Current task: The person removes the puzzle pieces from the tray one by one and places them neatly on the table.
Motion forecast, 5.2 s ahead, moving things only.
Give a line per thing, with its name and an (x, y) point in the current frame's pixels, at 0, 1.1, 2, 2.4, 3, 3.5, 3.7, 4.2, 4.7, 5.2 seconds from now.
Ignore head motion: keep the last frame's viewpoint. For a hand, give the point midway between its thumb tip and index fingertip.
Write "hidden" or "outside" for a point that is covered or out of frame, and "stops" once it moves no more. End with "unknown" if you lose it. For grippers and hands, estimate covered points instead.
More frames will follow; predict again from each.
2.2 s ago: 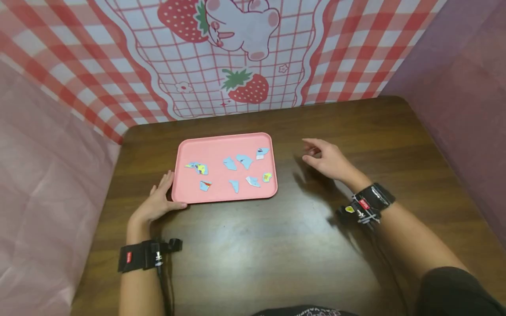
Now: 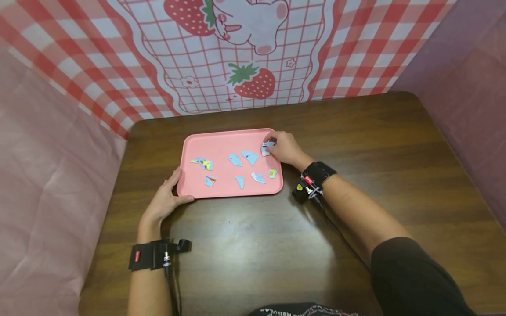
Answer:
blue and white puzzle piece with dark mark: (267, 148) (287, 136) (291, 141) stops
right hand: (270, 145) (290, 132) (295, 137) (296, 138) (296, 138) (286, 138) (280, 142) (271, 162) (275, 173) (277, 175)

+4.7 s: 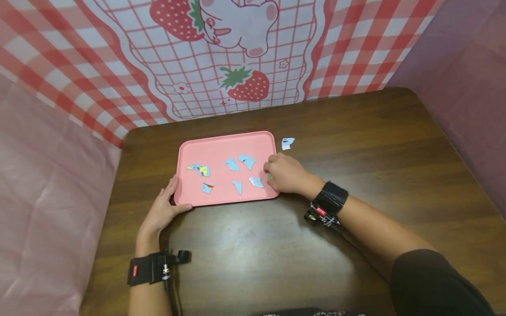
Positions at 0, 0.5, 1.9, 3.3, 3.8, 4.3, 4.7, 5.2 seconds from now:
small yellow and blue puzzle piece: (270, 178) (269, 178) (273, 165) (306, 140) stops
right hand: (272, 176) (274, 178) (279, 164) (313, 139) stops

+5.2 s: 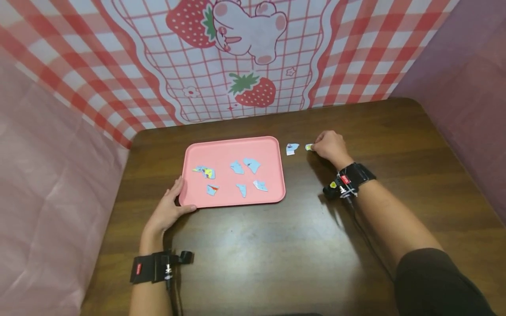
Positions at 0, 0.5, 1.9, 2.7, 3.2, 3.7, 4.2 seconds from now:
right hand: (319, 146) (321, 144) (278, 169) (264, 184) stops

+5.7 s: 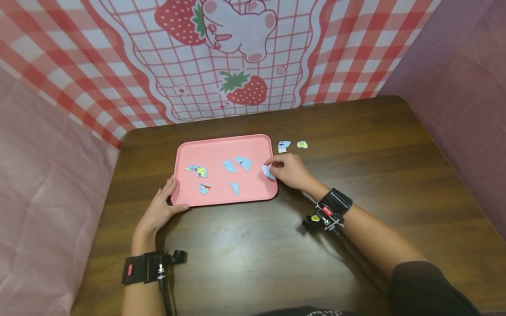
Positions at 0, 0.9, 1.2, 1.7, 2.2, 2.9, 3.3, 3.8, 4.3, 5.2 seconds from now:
light blue puzzle piece with white edge: (268, 172) (280, 164) (289, 160) (303, 152) (311, 148) (315, 144) stops
right hand: (273, 167) (285, 160) (294, 156) (309, 148) (317, 146) (322, 142) (323, 142) (322, 141) (322, 142) (314, 143)

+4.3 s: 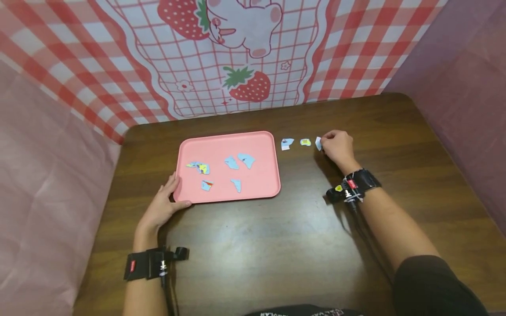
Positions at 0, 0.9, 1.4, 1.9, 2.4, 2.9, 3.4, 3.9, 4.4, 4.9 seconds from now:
large light blue puzzle piece with dark spot: (247, 161) (247, 161) (247, 161) (247, 161) (247, 161) (247, 161) (245, 158) (247, 160) (260, 145) (273, 139)
right hand: (326, 140) (317, 141) (295, 145) (280, 151) (267, 156) (256, 159) (252, 159) (254, 156) (267, 142) (281, 138)

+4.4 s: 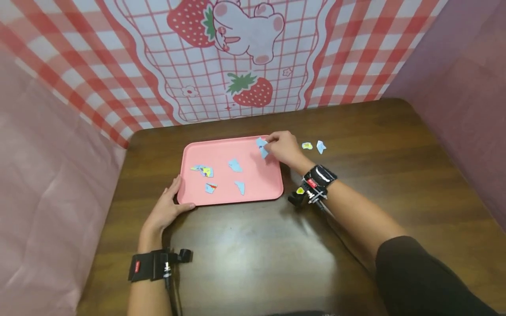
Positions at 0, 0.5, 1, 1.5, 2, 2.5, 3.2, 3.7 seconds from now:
large light blue puzzle piece with dark spot: (263, 147) (276, 142) (285, 142) (316, 138) (337, 144) (339, 147) (338, 151) (338, 152)
right hand: (270, 145) (283, 141) (292, 139) (322, 136) (344, 141) (347, 145) stops

